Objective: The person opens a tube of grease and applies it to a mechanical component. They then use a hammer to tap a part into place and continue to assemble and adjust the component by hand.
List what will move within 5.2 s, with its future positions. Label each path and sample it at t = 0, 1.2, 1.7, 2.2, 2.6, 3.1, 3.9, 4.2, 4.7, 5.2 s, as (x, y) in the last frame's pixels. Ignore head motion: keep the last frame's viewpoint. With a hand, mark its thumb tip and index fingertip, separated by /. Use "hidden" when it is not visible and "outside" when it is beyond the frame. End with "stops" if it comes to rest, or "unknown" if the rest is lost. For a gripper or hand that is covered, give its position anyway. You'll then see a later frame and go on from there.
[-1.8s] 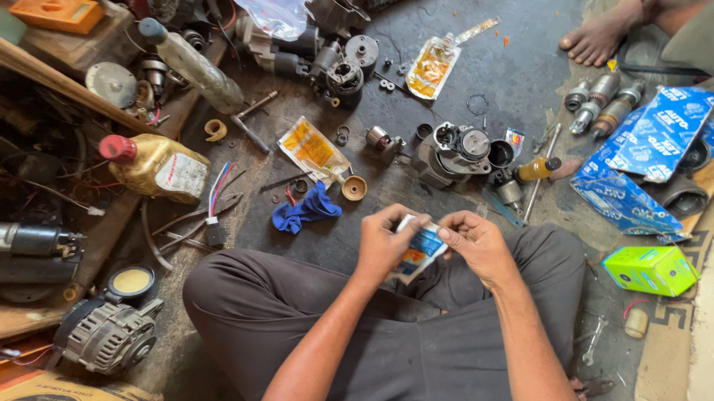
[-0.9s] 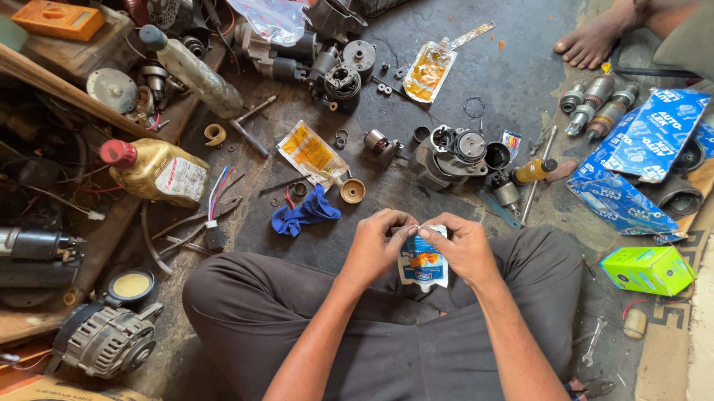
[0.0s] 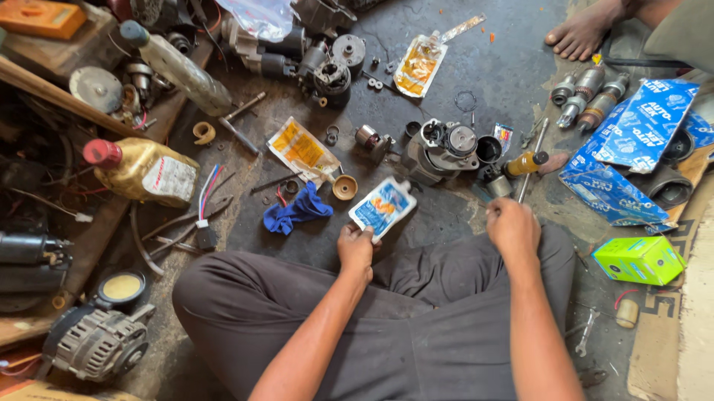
short blue hacksaw blade: (483, 197) hidden (373, 222) (370, 213) (378, 202) (376, 208) (370, 223) (370, 216) (373, 216) (381, 206)
small white cap: (406, 185) (397, 168) (401, 177) stops
left hand: (371, 224)/(366, 221) (405, 264)/(391, 232) (401, 264)/(392, 236) (395, 263)/(388, 237) (397, 264)/(388, 237) (398, 265)/(389, 234) (397, 260)/(392, 239) (395, 265)/(391, 242) stops
right hand: (485, 209)/(487, 205) (431, 220)/(432, 208) (385, 229)/(384, 220) (387, 227)/(389, 221) (390, 218)/(391, 212) (392, 220)/(393, 216) (394, 228)/(392, 221) (391, 220)/(392, 216) (394, 224)/(395, 219) (398, 213)/(399, 207)

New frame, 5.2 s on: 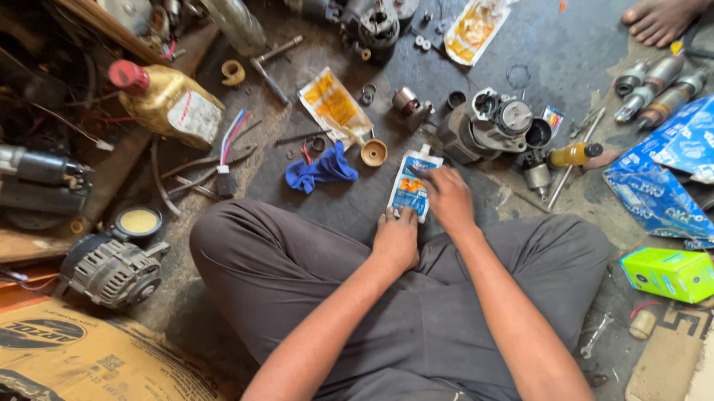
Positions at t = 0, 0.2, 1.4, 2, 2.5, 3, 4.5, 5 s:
blue and white grease pouch: (414, 185) (413, 180) (413, 179) (412, 180) (411, 178) (411, 178) (412, 176) (414, 168)
short blue hacksaw blade: (421, 174) (423, 192) hidden hidden hidden hidden hidden hidden
small white cap: (425, 149) (425, 149) (425, 149) (425, 149) (425, 149) (425, 149) (434, 143) (438, 141)
right hand: (424, 182)/(426, 176) (423, 198)/(424, 191) (422, 212)/(428, 208) (426, 201)/(431, 194) (438, 178)/(442, 174) (419, 190)/(426, 181) (412, 183)/(420, 174) (404, 193)/(411, 181)

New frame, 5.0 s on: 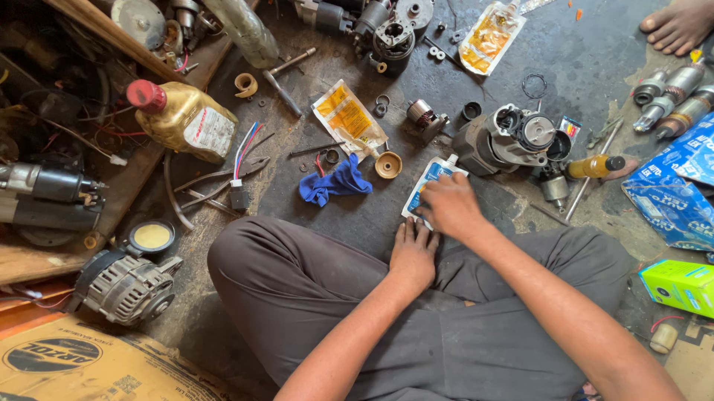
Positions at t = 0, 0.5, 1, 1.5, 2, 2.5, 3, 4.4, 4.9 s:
blue and white grease pouch: (430, 187) (432, 189) (428, 200) (428, 202) (429, 202) (428, 203) (430, 201) (426, 201) (423, 203)
right hand: (420, 212)/(427, 200) (418, 206)/(425, 197) (431, 220)/(436, 211) (441, 204)/(446, 194) (451, 207)/(457, 201) (451, 198)/(457, 190) (447, 195)/(454, 187) (432, 193)/(440, 186) (434, 182)/(434, 175)

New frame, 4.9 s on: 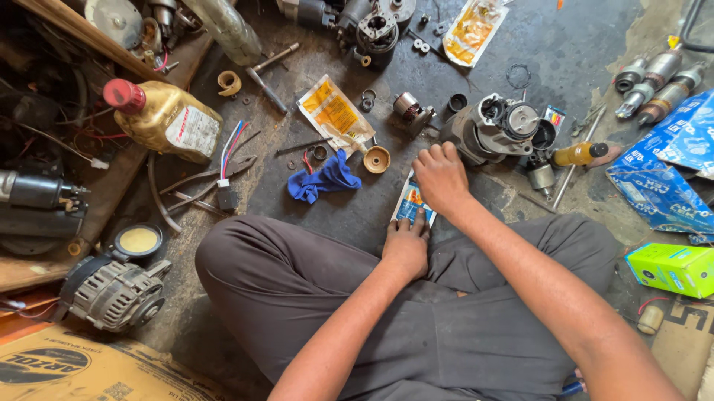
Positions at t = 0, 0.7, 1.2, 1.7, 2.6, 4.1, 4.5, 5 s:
blue and white grease pouch: (414, 198) (415, 199) (429, 198) (428, 203) (441, 246) (466, 305) (456, 298) (462, 296)
small white cap: hidden hidden (441, 166) (449, 163) (469, 203) (564, 292) (541, 277) (565, 270)
left hand: (421, 251)/(424, 227) (421, 254)/(425, 228) (425, 198)/(406, 167) (435, 191)/(428, 179) (448, 231)/(448, 229) (518, 293)/(508, 274) (504, 286)/(494, 276) (511, 285)/(502, 272)
right hand: (424, 177)/(424, 170) (421, 175)/(425, 169) (469, 198)/(478, 182) (437, 209)/(441, 193) (456, 240)/(454, 234) (517, 276)/(511, 276) (515, 271)/(507, 260) (525, 279)/(521, 268)

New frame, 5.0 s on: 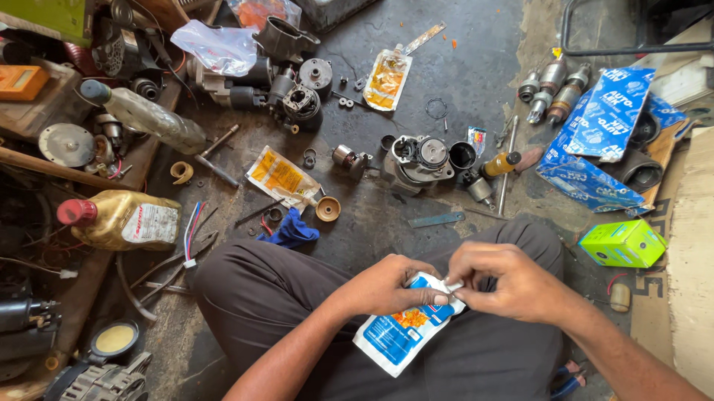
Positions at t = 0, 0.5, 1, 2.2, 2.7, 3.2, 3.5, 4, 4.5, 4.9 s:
blue and white grease pouch: (408, 323) (424, 289) (434, 270) (439, 317) (443, 304) (438, 308) (436, 311) (435, 312) (435, 308) (401, 257)
small white cap: (454, 285) (539, 194) (551, 185) stops
left hand: (445, 303)/(442, 291) (435, 265)/(435, 247) (437, 260)/(434, 238) (447, 296)/(445, 294) (446, 282)/(444, 283) (447, 290)/(446, 286) (448, 288)/(440, 292) (448, 287)/(441, 293) (444, 286)/(439, 291) (406, 243)/(395, 238)
right hand: (462, 293)/(457, 283) (536, 191)/(544, 185) (543, 267)/(579, 269) (455, 303)/(459, 308) (455, 287)/(454, 274) (457, 280)/(461, 250) (457, 284)/(459, 256) (457, 282)/(460, 255) (452, 277)/(457, 250) (458, 251)/(475, 209)

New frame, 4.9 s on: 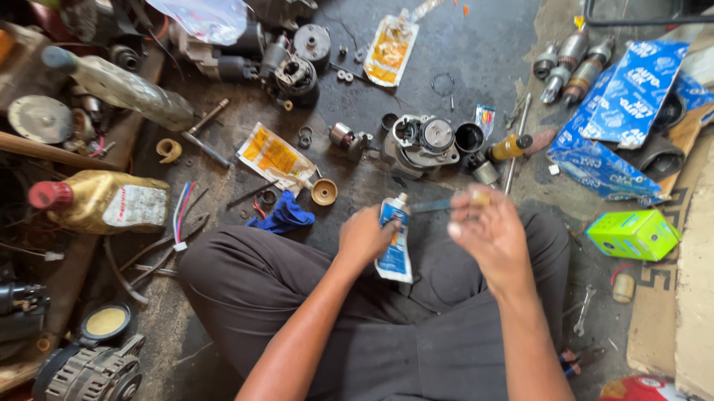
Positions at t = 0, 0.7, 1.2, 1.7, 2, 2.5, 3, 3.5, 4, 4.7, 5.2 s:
blue and white grease pouch: (394, 239) (376, 226) stops
silver starter motor gear housing: (426, 140) (428, 133) (461, 160) (487, 234) (463, 223) (463, 230) (460, 283) (467, 307) (454, 320) (433, 291) (441, 278)
left hand: (399, 225)/(389, 219) (268, 271)/(233, 214) (459, 220)/(436, 123) (472, 278)/(471, 195) (448, 266)/(452, 190) (443, 261)/(457, 191) (456, 314)/(471, 256) (465, 323)/(476, 272) (447, 301)/(475, 268) (430, 278)/(454, 249) (442, 309)/(442, 255)
right hand: (452, 236)/(472, 192) (431, 147)/(448, 68) (501, 185)/(566, 88) (509, 276)/(574, 182) (502, 269)/(574, 177) (485, 266)/(581, 174) (474, 311)/(560, 248) (485, 324)/(596, 264) (474, 346)/(588, 266) (476, 357)/(582, 305) (452, 323)/(533, 237)

